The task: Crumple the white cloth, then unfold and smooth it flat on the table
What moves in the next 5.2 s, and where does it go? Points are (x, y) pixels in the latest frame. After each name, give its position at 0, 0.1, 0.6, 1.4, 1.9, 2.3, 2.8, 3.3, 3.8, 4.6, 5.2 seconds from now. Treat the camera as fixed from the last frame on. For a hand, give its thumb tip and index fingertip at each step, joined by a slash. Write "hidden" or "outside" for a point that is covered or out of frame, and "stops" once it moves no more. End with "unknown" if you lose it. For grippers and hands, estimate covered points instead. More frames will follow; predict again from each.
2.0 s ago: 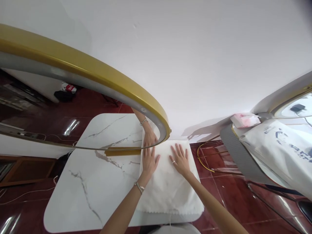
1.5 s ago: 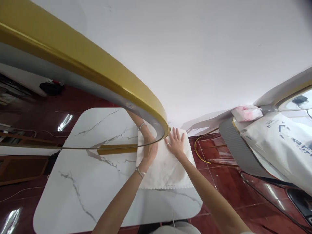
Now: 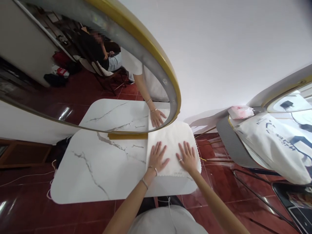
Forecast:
white cloth: (172, 150) (174, 144) (166, 164) (143, 164) (128, 166) (129, 163) (106, 167) (99, 171) (99, 160) (96, 162) (101, 151)
left hand: (168, 158)/(167, 146) (170, 153)/(168, 141) (161, 176)/(159, 162) (132, 148)/(128, 138) (146, 150)/(150, 141) (153, 150)/(155, 139) (130, 152)/(132, 141) (106, 151)/(107, 141) (102, 141)/(101, 132) (94, 153)/(90, 143) (97, 137)/(95, 130)
right hand: (178, 153)/(180, 143) (179, 148)/(181, 139) (172, 171)/(174, 160) (143, 182)/(141, 168) (133, 181)/(133, 167) (132, 184)/(135, 168) (108, 189)/(109, 172) (105, 176)/(104, 164) (104, 147)/(108, 137) (103, 150)/(105, 141) (99, 134)/(106, 126)

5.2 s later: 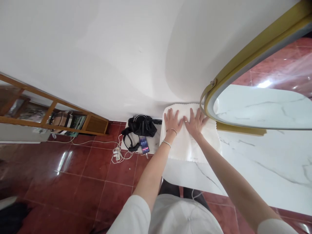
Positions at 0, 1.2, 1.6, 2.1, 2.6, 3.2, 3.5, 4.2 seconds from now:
white cloth: (188, 135) (183, 149) (224, 157) (196, 151) (186, 162) (277, 198) hidden hidden
left hand: (183, 119)/(178, 111) (171, 161)/(169, 149) (208, 168)/(208, 153) (180, 165)/(181, 153) (158, 136)/(155, 139) outside unknown
right hand: (185, 116)/(191, 109) (176, 164)/(174, 152) (210, 171)/(214, 158) (185, 169)/(187, 155) (184, 186)/(178, 168) (227, 182)/(216, 168) unknown

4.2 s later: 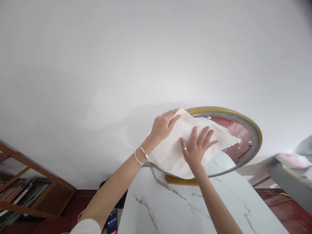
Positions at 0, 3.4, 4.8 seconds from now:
white cloth: (185, 142) (179, 177) (191, 164)
left hand: (179, 115)/(179, 115) (160, 174)/(152, 169) (171, 162)/(168, 161)

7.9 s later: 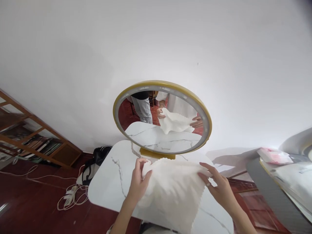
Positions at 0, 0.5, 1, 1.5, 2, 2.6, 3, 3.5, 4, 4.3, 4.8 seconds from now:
white cloth: (172, 190) (160, 196) (164, 195) (166, 169) (160, 181) (174, 216) (192, 192) (190, 187) (191, 181) (192, 189) (195, 176)
left hand: (152, 168)/(148, 163) (134, 176)/(137, 175) (132, 169)/(132, 173) (123, 154)/(125, 156) (129, 149)/(130, 151) (130, 185)/(128, 186) (168, 167)/(171, 164) (181, 168)/(180, 158) (189, 159)/(187, 154) (190, 179)/(190, 168) (192, 162)/(191, 154)
right hand: (201, 175)/(198, 166) (194, 181)/(191, 180) (196, 176)/(198, 176) (212, 170)/(215, 167) (207, 164)/(210, 163) outside (221, 172)/(222, 168) (194, 171)/(198, 165) (192, 155)/(194, 152) (194, 184)/(196, 173) (197, 166)/(199, 159)

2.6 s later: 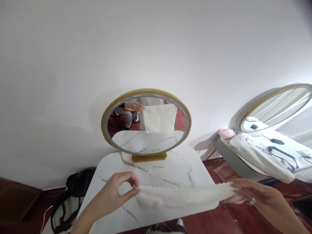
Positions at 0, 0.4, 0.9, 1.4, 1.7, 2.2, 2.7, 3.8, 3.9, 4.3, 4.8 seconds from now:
white cloth: (183, 197) (187, 179) (184, 177) (183, 172) (186, 177) (185, 167) (187, 172) (180, 180) (177, 180) (174, 184) (149, 191)
left hand: (139, 189)/(137, 191) (163, 166)/(165, 163) (173, 164)/(170, 155) (177, 154)/(175, 150) (182, 171)/(180, 161) (180, 156)/(178, 149) (179, 179)/(178, 167) (174, 199)/(172, 185) (169, 201)/(168, 188) (163, 172)/(160, 162) (136, 174)/(133, 164)
right hand: (237, 193)/(231, 187) (202, 155)/(202, 151) (184, 163)/(185, 157) (179, 150)/(179, 147) (186, 174)/(186, 163) (185, 158)/(185, 151) (190, 170)/(189, 161) unknown

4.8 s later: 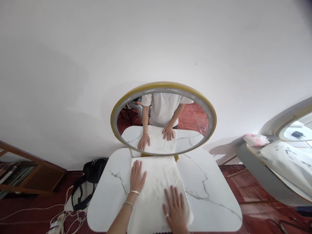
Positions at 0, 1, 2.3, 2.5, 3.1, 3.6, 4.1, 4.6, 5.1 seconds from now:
white cloth: (157, 192) (153, 192) (140, 195) (131, 193) (131, 177) (126, 190) (129, 175) (128, 170) (133, 199)
left hand: (145, 171)/(142, 161) (166, 177)/(164, 163) (138, 175)/(135, 163) unknown
right hand: (166, 205)/(167, 191) (163, 215)/(163, 199) (148, 179)/(150, 167) (140, 175)/(143, 164) (131, 156)/(136, 149) (133, 179)/(133, 167) (134, 163)/(134, 156) (128, 162)/(131, 154) (129, 208)/(130, 191)

